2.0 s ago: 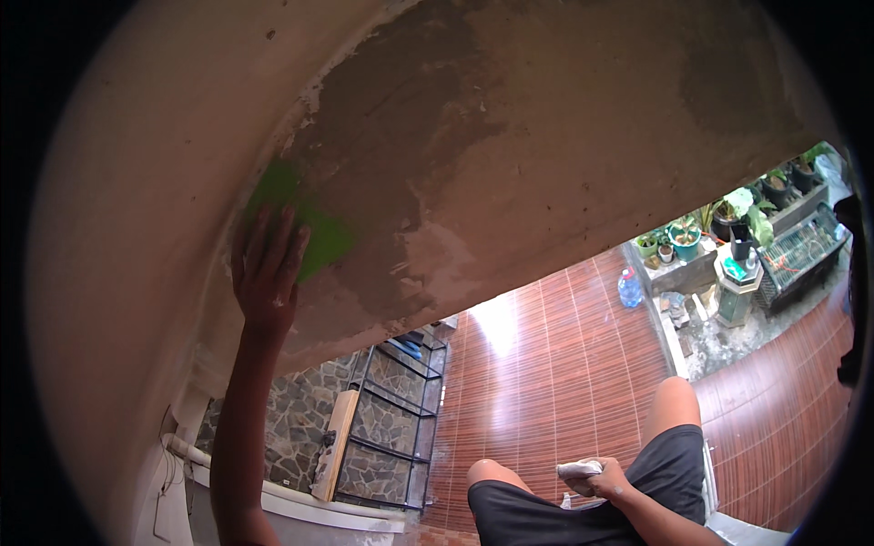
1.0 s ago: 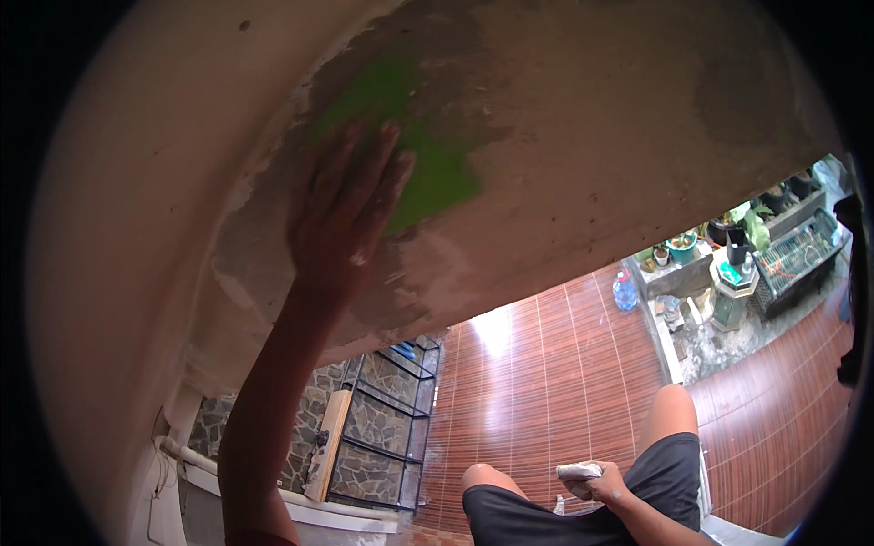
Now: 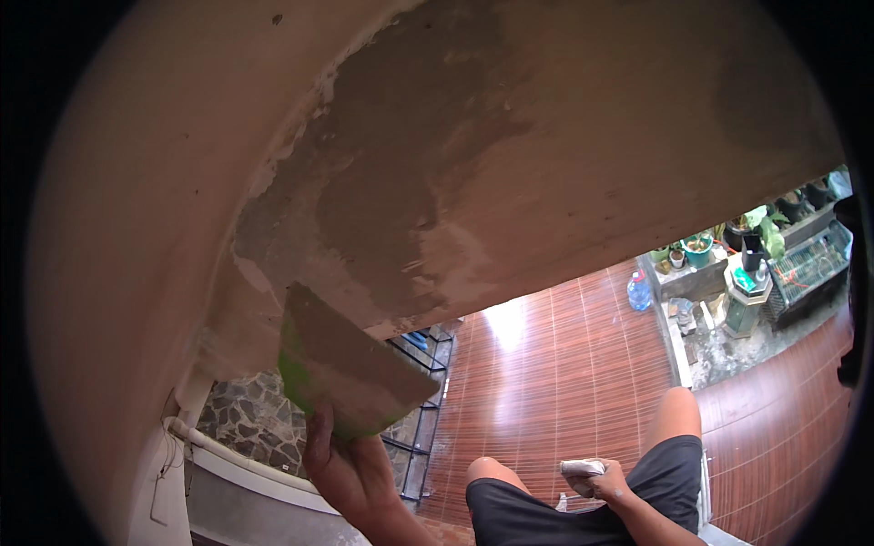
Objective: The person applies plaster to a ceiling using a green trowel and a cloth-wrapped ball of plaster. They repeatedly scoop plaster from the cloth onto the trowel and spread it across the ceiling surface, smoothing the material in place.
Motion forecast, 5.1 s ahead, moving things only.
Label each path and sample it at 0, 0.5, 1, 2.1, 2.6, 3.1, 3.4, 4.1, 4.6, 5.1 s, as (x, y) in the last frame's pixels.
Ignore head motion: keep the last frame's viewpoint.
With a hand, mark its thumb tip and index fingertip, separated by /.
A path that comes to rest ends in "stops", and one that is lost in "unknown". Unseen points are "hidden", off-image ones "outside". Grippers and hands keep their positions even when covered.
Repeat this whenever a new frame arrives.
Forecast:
green plastic trowel: (345, 367) (383, 135) (460, 170) (442, 116) (427, 174) (432, 111) (520, 288) (406, 145) (444, 294) (407, 194)
left hand: (311, 410)/(304, 374) (388, 214)/(398, 135) (479, 248)/(501, 183) (468, 214)/(479, 127) (452, 265)/(460, 181) (461, 204)/(470, 113) (514, 334)/(542, 274) (435, 230)/(445, 153) (455, 341)/(465, 284) (430, 269)/(441, 197)

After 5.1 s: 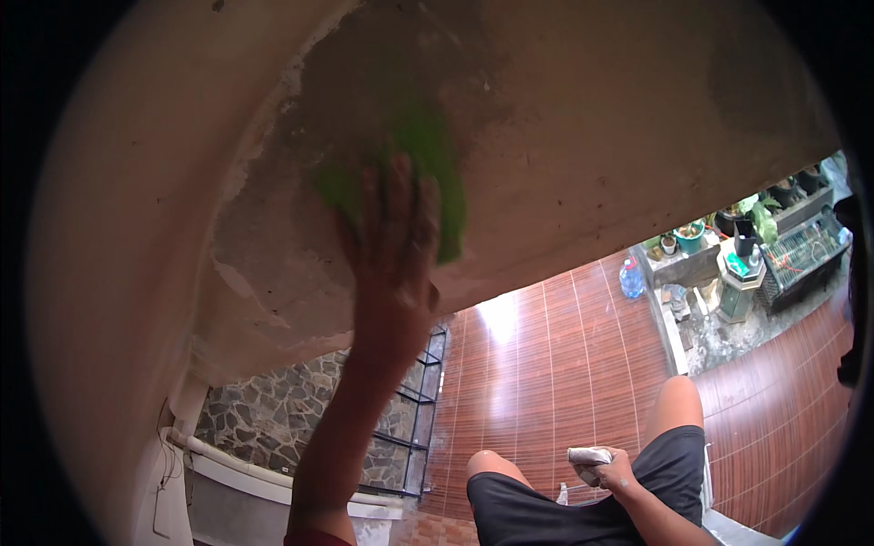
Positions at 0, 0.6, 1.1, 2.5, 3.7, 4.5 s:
green plastic trowel: (393, 177) (346, 191) (373, 173) (524, 303) (472, 230) (409, 197)
left hand: (421, 259)/(430, 178) (384, 262)/(351, 185) (405, 247)/(403, 163) (518, 343)/(544, 279) (474, 299)/(495, 202) (424, 274)/(435, 193)

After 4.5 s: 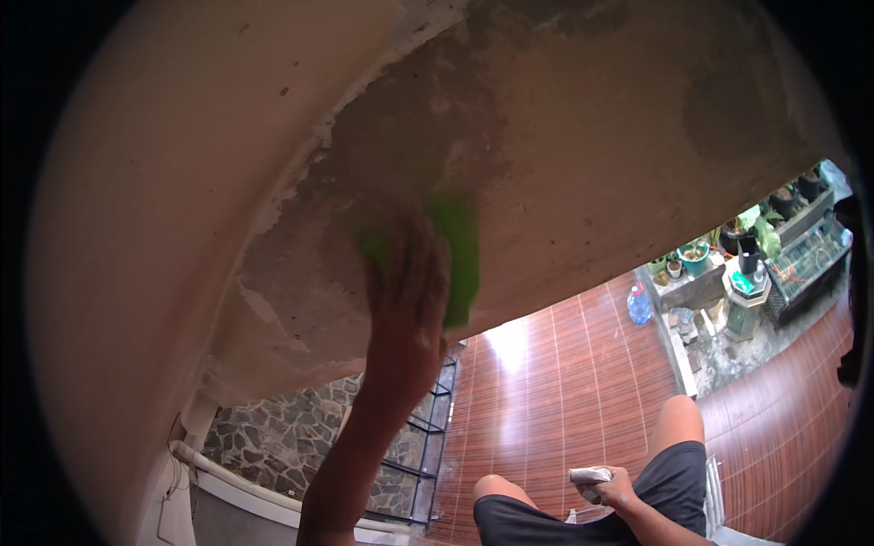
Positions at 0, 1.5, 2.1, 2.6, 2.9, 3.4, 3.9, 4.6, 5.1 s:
green plastic trowel: (421, 248) (340, 220) (479, 369) (292, 370) (315, 325) (328, 319) (338, 331) (350, 363) (332, 340)
left hand: (434, 314)/(443, 246) (366, 270)/(341, 206) (473, 390)/(485, 351) (318, 379)/(303, 366) (321, 351)/(317, 330) (337, 338)/(330, 321) (346, 347)/(340, 332) (351, 379)/(349, 367) (337, 360)/(335, 346)

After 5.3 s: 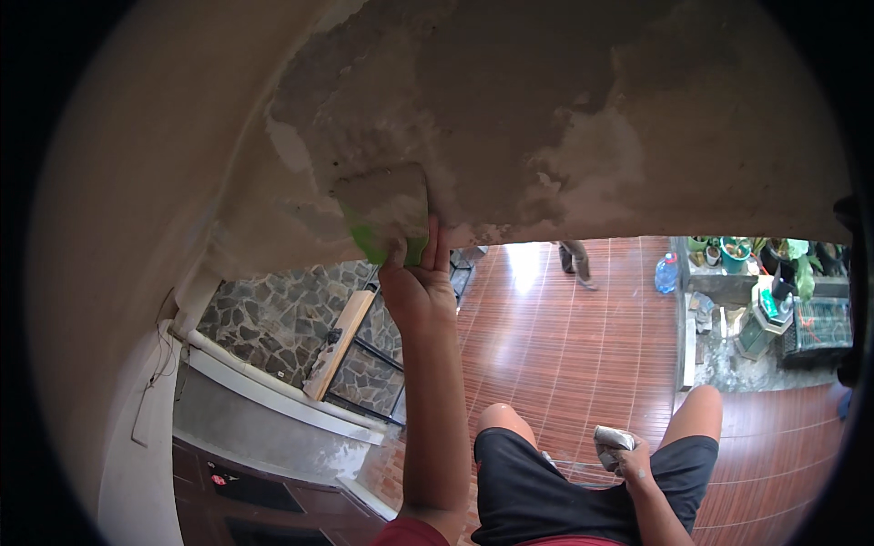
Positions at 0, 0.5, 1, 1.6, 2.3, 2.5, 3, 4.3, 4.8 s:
green plastic trowel: (386, 212) (350, 230) (355, 146) (380, 237) (403, 156) (470, 181) (488, 384) (572, 446) (567, 453)
cloth-wrapped ball of plaster: (612, 444) (612, 444) (611, 443) (611, 445) (609, 446) (609, 445) (620, 445) (638, 495) (637, 477)
left hand: (390, 236)/(390, 223) (340, 253)/(335, 237) (382, 195)/(366, 145) (387, 272)/(371, 232) (425, 203)/(418, 168) (471, 232)/(470, 183) (442, 415)/(442, 381) (541, 443)/(555, 430) (537, 444)/(553, 434)
right hand: (608, 448)/(608, 434) (607, 451)/(607, 436) (607, 448)/(606, 436) (605, 450)/(605, 438) (603, 450)/(603, 438) (605, 451)/(602, 438) (612, 449)/(620, 430) (646, 513)/(637, 464) (616, 496)/(624, 461)

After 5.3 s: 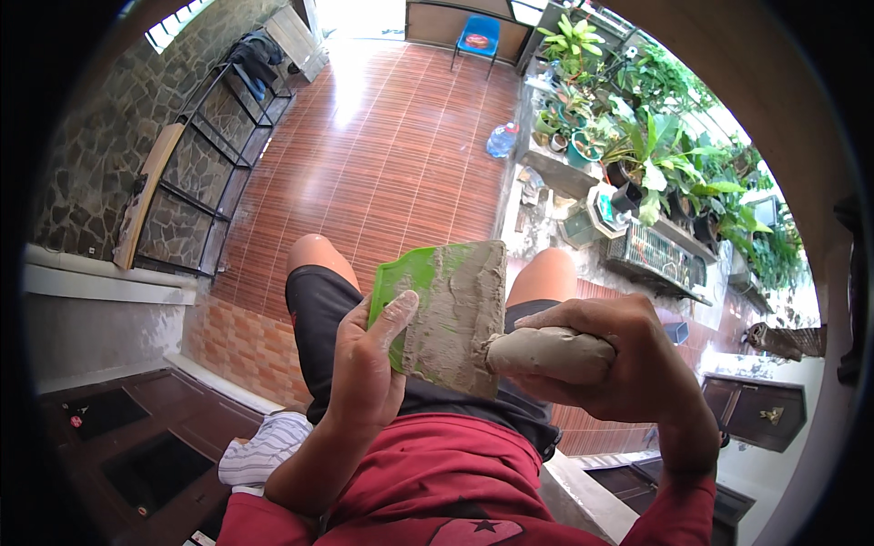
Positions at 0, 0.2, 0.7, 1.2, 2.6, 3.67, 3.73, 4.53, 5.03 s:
green plastic trowel: (444, 314) (443, 314) (433, 319) (437, 315) (455, 339) (449, 339) (449, 338) (453, 346) (461, 348)
cloth-wrapped ball of plaster: (550, 358) (549, 359) (540, 381) (540, 378) (567, 354) (577, 343) (578, 340) (588, 330) (593, 340)
left hand: (401, 299)/(420, 284) (402, 297)/(421, 282) (391, 301)/(410, 286) (392, 296)/(411, 281) (409, 316)/(430, 295) (399, 311)/(445, 294) (401, 310)/(448, 295) (410, 316)/(460, 305) (423, 317)/(460, 305)
right hand: (528, 377)/(526, 341) (538, 368)/(525, 333) (531, 391)/(520, 364) (529, 392)/(522, 362) (540, 361)/(556, 323) (551, 347)/(571, 307) (551, 346)/(577, 302) (588, 328)/(598, 276) (556, 349)/(598, 302)

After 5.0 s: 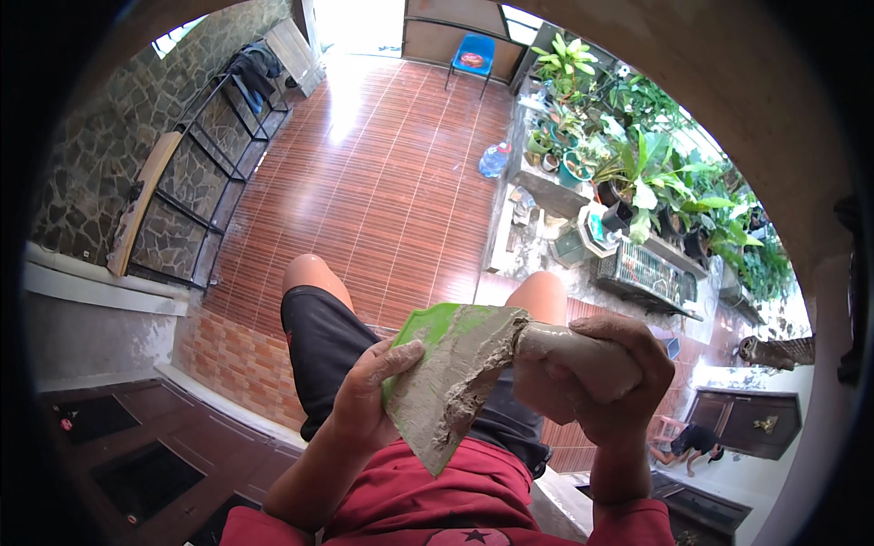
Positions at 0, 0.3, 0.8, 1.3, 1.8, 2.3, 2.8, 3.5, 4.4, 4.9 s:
green plastic trowel: (448, 374) (447, 374) (439, 370) (313, 315) (133, 55) hidden hidden hidden hidden hidden
cloth-wrapped ball of plaster: (572, 369) (569, 369) (583, 370) (471, 315) (443, 311) (449, 298) stops
left hand: (411, 344)/(447, 332) (407, 345)/(445, 329) (391, 338)/(442, 320) (279, 315)/(306, 296) unknown
right hand: (537, 376)/(577, 333) (533, 374)/(562, 334) (552, 376)/(571, 327) (467, 303)/(471, 284) (443, 293)/(439, 286) (457, 283)/(450, 271) (456, 286)/(449, 272) (459, 283)/(453, 272) (460, 284)/(454, 274) (452, 284)/(447, 274)

